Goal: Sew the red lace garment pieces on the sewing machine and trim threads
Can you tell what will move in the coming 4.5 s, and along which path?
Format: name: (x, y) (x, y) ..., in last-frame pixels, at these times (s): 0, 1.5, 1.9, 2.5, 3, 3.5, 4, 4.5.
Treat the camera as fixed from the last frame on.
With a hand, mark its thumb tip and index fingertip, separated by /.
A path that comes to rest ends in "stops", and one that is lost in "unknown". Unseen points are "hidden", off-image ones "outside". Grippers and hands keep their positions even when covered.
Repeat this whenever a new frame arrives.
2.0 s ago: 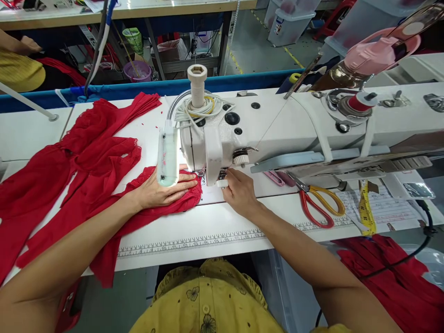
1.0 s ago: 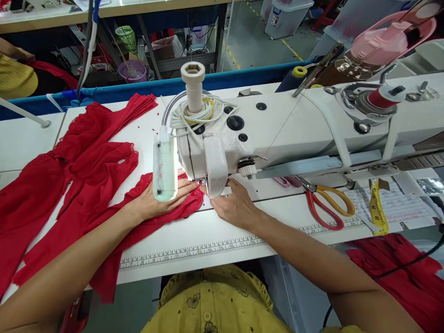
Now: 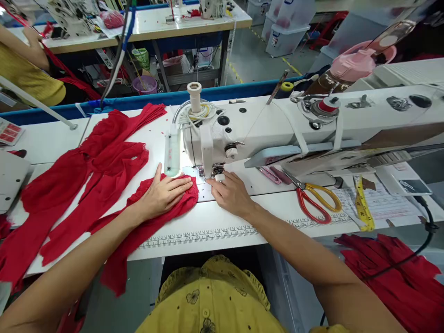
red lace garment piece: (151, 213) (205, 217) (194, 207) (200, 206) (196, 202) (195, 198) stops
left hand: (183, 192)/(194, 185) (166, 219)/(158, 207) (191, 217)/(192, 214) (197, 196)/(191, 199) (192, 206)/(198, 203) (190, 204)/(195, 194) (193, 207)/(194, 191) (191, 211)/(197, 196)
right hand: (215, 183)/(210, 187) (246, 197)/(244, 189) (206, 215)/(200, 211) (215, 189)/(209, 187) (201, 207)/(198, 201) (202, 208)/(200, 197) stops

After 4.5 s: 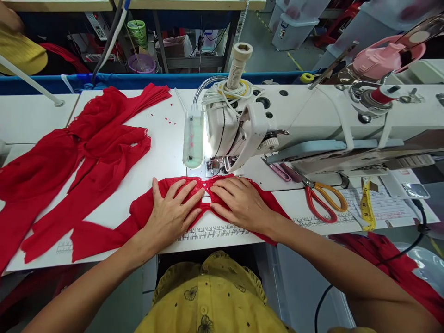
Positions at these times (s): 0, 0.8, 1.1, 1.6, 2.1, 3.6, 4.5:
right hand: (213, 202)/(211, 190) (217, 192)/(207, 185) (207, 202)/(207, 183) (208, 202)/(211, 185) (208, 203)/(208, 187) (216, 215)/(210, 189) (216, 215)/(209, 189)

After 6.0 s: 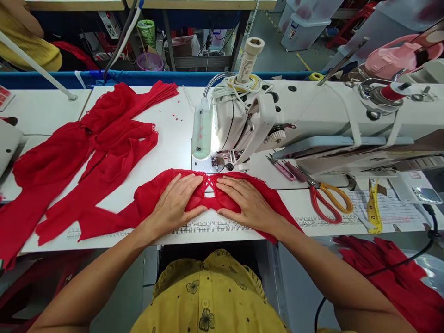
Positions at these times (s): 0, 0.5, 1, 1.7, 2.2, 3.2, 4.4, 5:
red lace garment piece: (207, 188) (208, 187) (208, 186) (208, 191) (207, 193) (200, 199) (173, 215) (105, 204)
left hand: (205, 207)/(204, 178) (203, 206)/(213, 193) (203, 206)/(208, 193) (206, 196)/(207, 171) (202, 186)/(209, 180) (196, 184)/(199, 184) (186, 205)/(189, 200) (75, 166)/(87, 160)
right hand: (220, 210)/(214, 184) (220, 208)/(215, 184) (220, 209)/(215, 184) (248, 181)/(245, 179) (238, 190)/(228, 181) (233, 212)/(227, 208) (203, 205)/(200, 210) (132, 163)/(120, 167)

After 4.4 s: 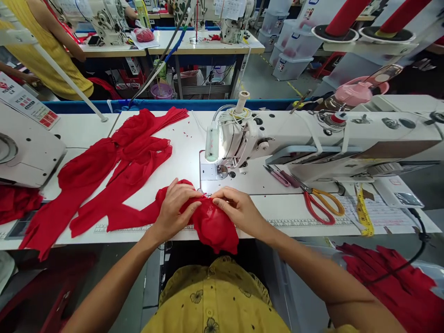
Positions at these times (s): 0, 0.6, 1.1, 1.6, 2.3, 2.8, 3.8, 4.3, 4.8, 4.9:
red lace garment piece: (189, 208) (142, 194) (170, 188) (172, 185) (174, 176) (175, 173) (171, 176) (173, 172) stops
left hand: (199, 200)/(201, 198) (132, 163)/(134, 161) (210, 201)/(211, 197) (204, 194)/(212, 192) (213, 183)/(217, 181) (212, 179)/(217, 178) (208, 186)/(214, 183) (212, 182)/(217, 179) stops
right hand: (213, 199)/(211, 204) (161, 165)/(154, 168) (217, 181)/(211, 184) (222, 197)/(211, 197) (233, 188)/(220, 186) (234, 187)/(219, 182) (225, 177)/(214, 172) (233, 188)/(218, 184) stops

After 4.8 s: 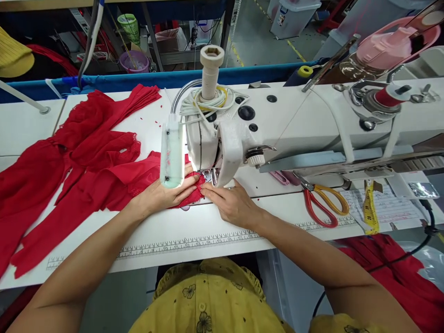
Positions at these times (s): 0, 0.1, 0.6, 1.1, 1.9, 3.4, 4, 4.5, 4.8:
red lace garment piece: (135, 183) (134, 182) (131, 185) (131, 184) (131, 183) (127, 187) (127, 182) stops
pink-handled tweezers: (278, 177) (278, 177) (278, 177) (278, 177) (278, 177) (278, 177) (278, 179) (211, 211) (203, 210)
left hand: (191, 189)/(197, 182) (191, 189)/(197, 182) (191, 187)/(197, 177) (201, 204)/(202, 191) (199, 201)/(201, 192) (194, 200)/(200, 191) (188, 198)/(197, 191) (186, 197)/(186, 196) (182, 191)/(187, 193)
right hand: (221, 195)/(201, 190) (221, 195)/(201, 189) (220, 196)/(201, 188) (221, 191)/(205, 184) (222, 191)/(201, 177) (295, 172)/(290, 173) (288, 185)/(280, 178) (211, 193)/(205, 191) (203, 191)/(209, 189)

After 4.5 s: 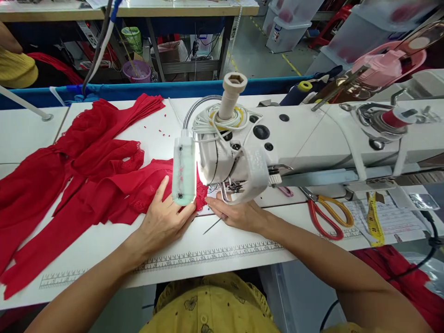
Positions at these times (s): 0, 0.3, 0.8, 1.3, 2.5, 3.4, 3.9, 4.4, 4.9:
pink-handled tweezers: (216, 223) (209, 222) (214, 218) (213, 218) (217, 227) (214, 222) (213, 223) (216, 213) (216, 214)
left hand: (191, 208)/(191, 207) (187, 202)/(192, 203) (196, 207)/(199, 206) (189, 203)/(198, 203) (188, 206)/(198, 202) (205, 218)/(202, 200) (203, 216)/(203, 201) (204, 214)/(204, 199) (202, 213)/(205, 198)
right hand: (216, 203)/(210, 201) (208, 202)/(214, 200) (217, 196)/(214, 200) (217, 198)/(211, 198) (216, 206)/(212, 204) (215, 204)/(211, 203) (215, 207)/(209, 203) (221, 199)/(205, 191) (223, 199)/(205, 188)

